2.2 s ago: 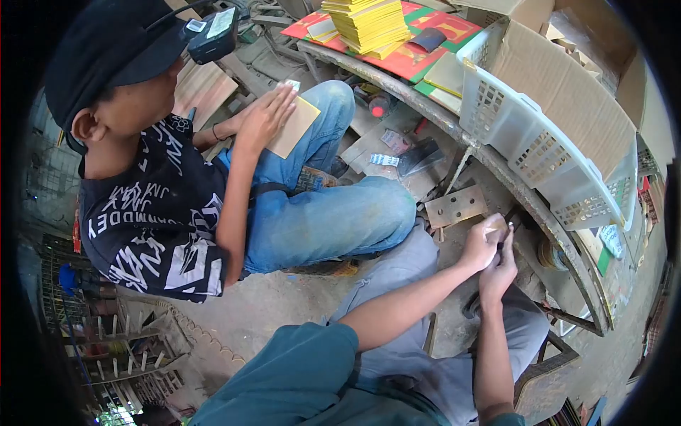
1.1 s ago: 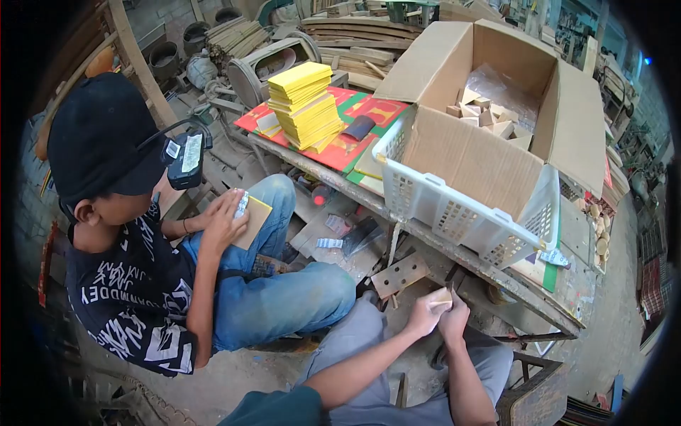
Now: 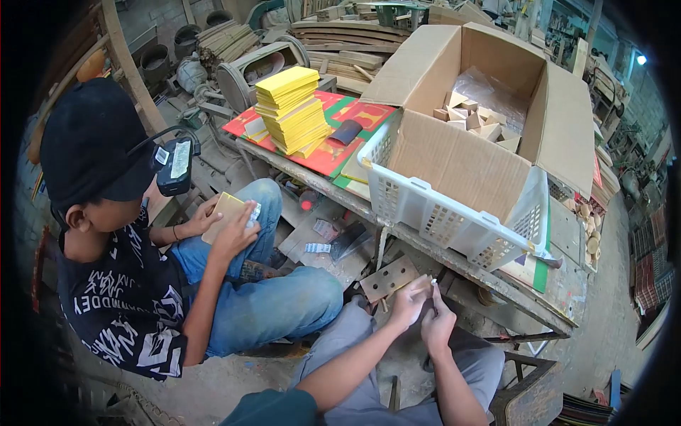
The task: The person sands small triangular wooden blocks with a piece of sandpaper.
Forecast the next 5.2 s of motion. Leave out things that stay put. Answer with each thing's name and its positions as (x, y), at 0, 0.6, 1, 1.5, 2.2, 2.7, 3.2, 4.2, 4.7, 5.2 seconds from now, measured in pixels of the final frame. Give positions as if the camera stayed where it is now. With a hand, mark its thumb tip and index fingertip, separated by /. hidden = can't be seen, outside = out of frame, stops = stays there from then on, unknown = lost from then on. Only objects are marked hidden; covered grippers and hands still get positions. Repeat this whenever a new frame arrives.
triangular wooden block: (422, 288) (421, 288) (419, 287) (427, 295) (427, 295) (422, 293) (425, 296) (432, 285) (438, 290) (419, 290)
folded piece of sandpaper: (434, 284) (434, 287) (433, 286) (443, 287) (444, 287) (435, 287) (437, 290) (457, 285) (453, 284) (435, 289)
right hand: (436, 307)/(437, 286) (434, 310)/(436, 288) (435, 308)/(436, 286) (436, 301)/(444, 285) (436, 300)/(444, 285) (437, 305)/(441, 283) (436, 308)/(441, 286) (457, 307)/(461, 284) (457, 302)/(458, 279) (430, 301)/(430, 288)

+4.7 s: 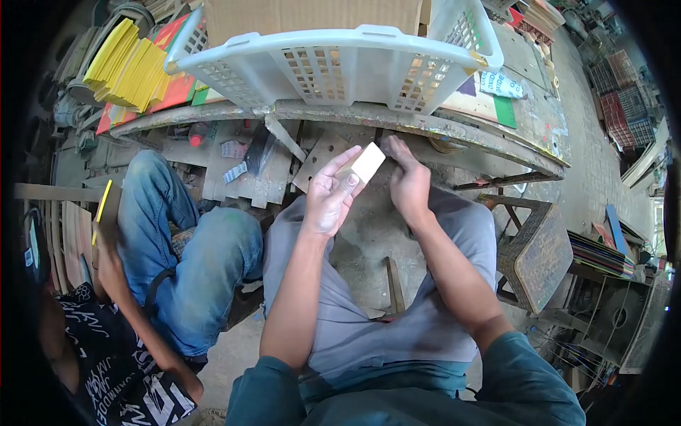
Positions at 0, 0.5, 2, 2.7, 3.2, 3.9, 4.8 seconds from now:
triangular wooden block: (366, 164) (347, 170) (339, 183) (346, 176) (350, 172) (343, 169) (355, 171)
folded piece of sandpaper: (387, 146) (365, 163) (345, 160) (333, 179) (357, 162) (354, 163) (362, 158)
left hand: (356, 174)/(358, 151) (358, 165)/(338, 151) (319, 162)/(335, 162) (330, 167)/(344, 165) (334, 166)/(347, 167) (326, 161)/(339, 161) (335, 162)/(349, 160)
right hand: (404, 167)/(392, 137) (363, 180)/(358, 164) (356, 189)/(344, 156) (357, 204)/(331, 184) (372, 183)/(351, 155) (377, 184)/(356, 148) (379, 178)/(362, 152)

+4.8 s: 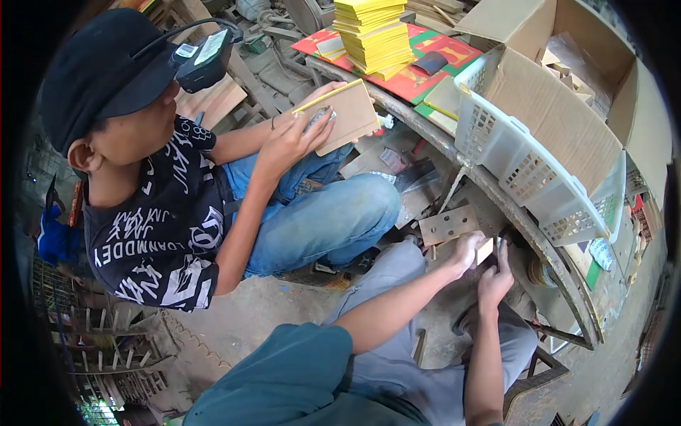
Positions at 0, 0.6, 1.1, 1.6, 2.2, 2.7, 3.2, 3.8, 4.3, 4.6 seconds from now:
triangular wooden block: (484, 250) (481, 251) (478, 250) (479, 256) (476, 252) (478, 260) (473, 258) (470, 240) (467, 246) (481, 237)
folded piece of sandpaper: (498, 246) (493, 239) (488, 238) (488, 241) (485, 242) (489, 242) (488, 237) (473, 249) (504, 257) (522, 261)
left hand: (478, 234)/(485, 241) (476, 232)/(486, 237) (476, 231)/(484, 236) (473, 235)/(478, 246) (472, 235)/(477, 245) (473, 242)/(476, 253) (465, 241)/(470, 244) (458, 229)/(471, 232) (478, 240)/(479, 238) (483, 226)/(489, 225)
right hand: (498, 267)/(501, 242) (490, 269)/(493, 239) (488, 270)/(493, 238) (478, 263)/(485, 242) (474, 263)/(484, 241) (472, 258)/(488, 240) (474, 257)/(489, 238) (469, 269)/(474, 249) (487, 276)/(485, 254) (504, 278)/(521, 260)

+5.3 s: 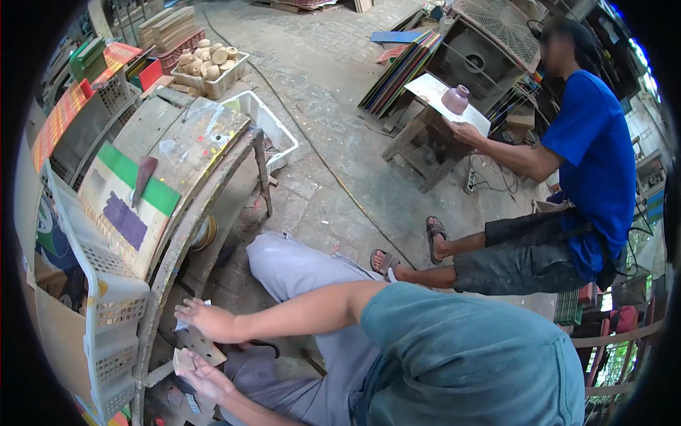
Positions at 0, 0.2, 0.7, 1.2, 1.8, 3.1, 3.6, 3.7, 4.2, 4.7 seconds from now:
folded piece of sandpaper: (185, 318) (184, 344) (206, 359) (204, 345) (201, 335) (195, 338) (193, 340) (196, 352) (198, 339) (193, 341)
left hand: (176, 372)/(179, 351) (180, 365)/(184, 344) (190, 362)/(192, 343) (185, 354)/(189, 338) (188, 342)/(195, 328) (183, 352)/(192, 342) (184, 346)/(194, 336) (183, 345)/(192, 335) (187, 340)/(191, 326) (185, 336)/(191, 326)
right hand: (201, 328)/(175, 311) (208, 352)/(177, 343) (217, 367)/(196, 360) (217, 358)/(198, 347) (217, 350)/(198, 338) (216, 351)/(194, 332) (209, 354)/(198, 345) (208, 363)/(193, 356) (214, 355)/(197, 343) (217, 346)/(194, 342)

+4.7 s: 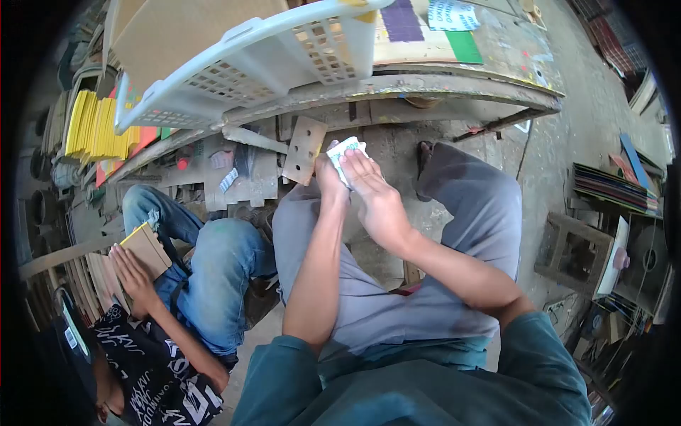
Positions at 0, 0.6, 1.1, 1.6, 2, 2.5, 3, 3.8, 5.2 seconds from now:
triangular wooden block: hidden (350, 163) (348, 170) (322, 159) (289, 152) (288, 153) (308, 149) (307, 151) hidden
folded piece of sandpaper: (346, 158) (352, 132) (336, 144) (356, 121) (336, 152) (327, 141) (330, 137) (338, 119) (315, 157)
left hand: (327, 142)/(344, 142) (335, 145)/(351, 149) (327, 140)/(350, 147) (296, 153)/(300, 129) (268, 159)/(283, 147) (264, 164)/(268, 153) (281, 149)/(304, 137) (283, 141)/(308, 135) (299, 151)/(311, 154)
right hand: (360, 187)/(347, 160) (371, 167)/(353, 136) (373, 172)/(343, 154) (381, 144)/(359, 116) (365, 162)/(339, 138) (355, 159)/(329, 133) (364, 159)/(331, 137) (374, 152)/(344, 121) (332, 180)/(316, 160)

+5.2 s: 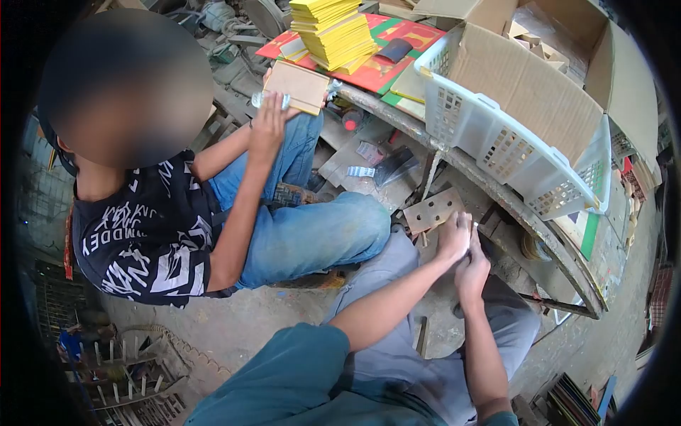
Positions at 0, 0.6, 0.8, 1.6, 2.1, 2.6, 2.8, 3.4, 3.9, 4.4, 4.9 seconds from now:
triangular wooden block: hidden hidden (461, 213) (466, 224) (468, 227) (464, 224) (469, 226) (471, 229) (465, 223) (467, 227) hidden
folded piece of sandpaper: (473, 228) (475, 222) (468, 225) (475, 224) (474, 222) (471, 223) (477, 223) (479, 223) (479, 220) (484, 219) (478, 227)
left hand: (463, 214)/(461, 222) (462, 210)/(462, 220) (456, 203)/(457, 215) (459, 207)/(462, 219) (459, 207)/(461, 216) (459, 205)/(464, 220) (463, 210)/(466, 222) (463, 211)/(468, 224) (455, 200)/(464, 223) (456, 200)/(471, 226) (470, 205)/(475, 224)
right hand: (469, 251)/(472, 230) (470, 241)/(473, 223) (464, 248)/(466, 228) (475, 255)/(474, 225) (474, 253)/(474, 223) (472, 253)/(471, 226) (476, 250)/(476, 223) (478, 248)/(478, 225) (475, 245)/(480, 223) (481, 246)/(486, 220) (465, 261)/(480, 227)

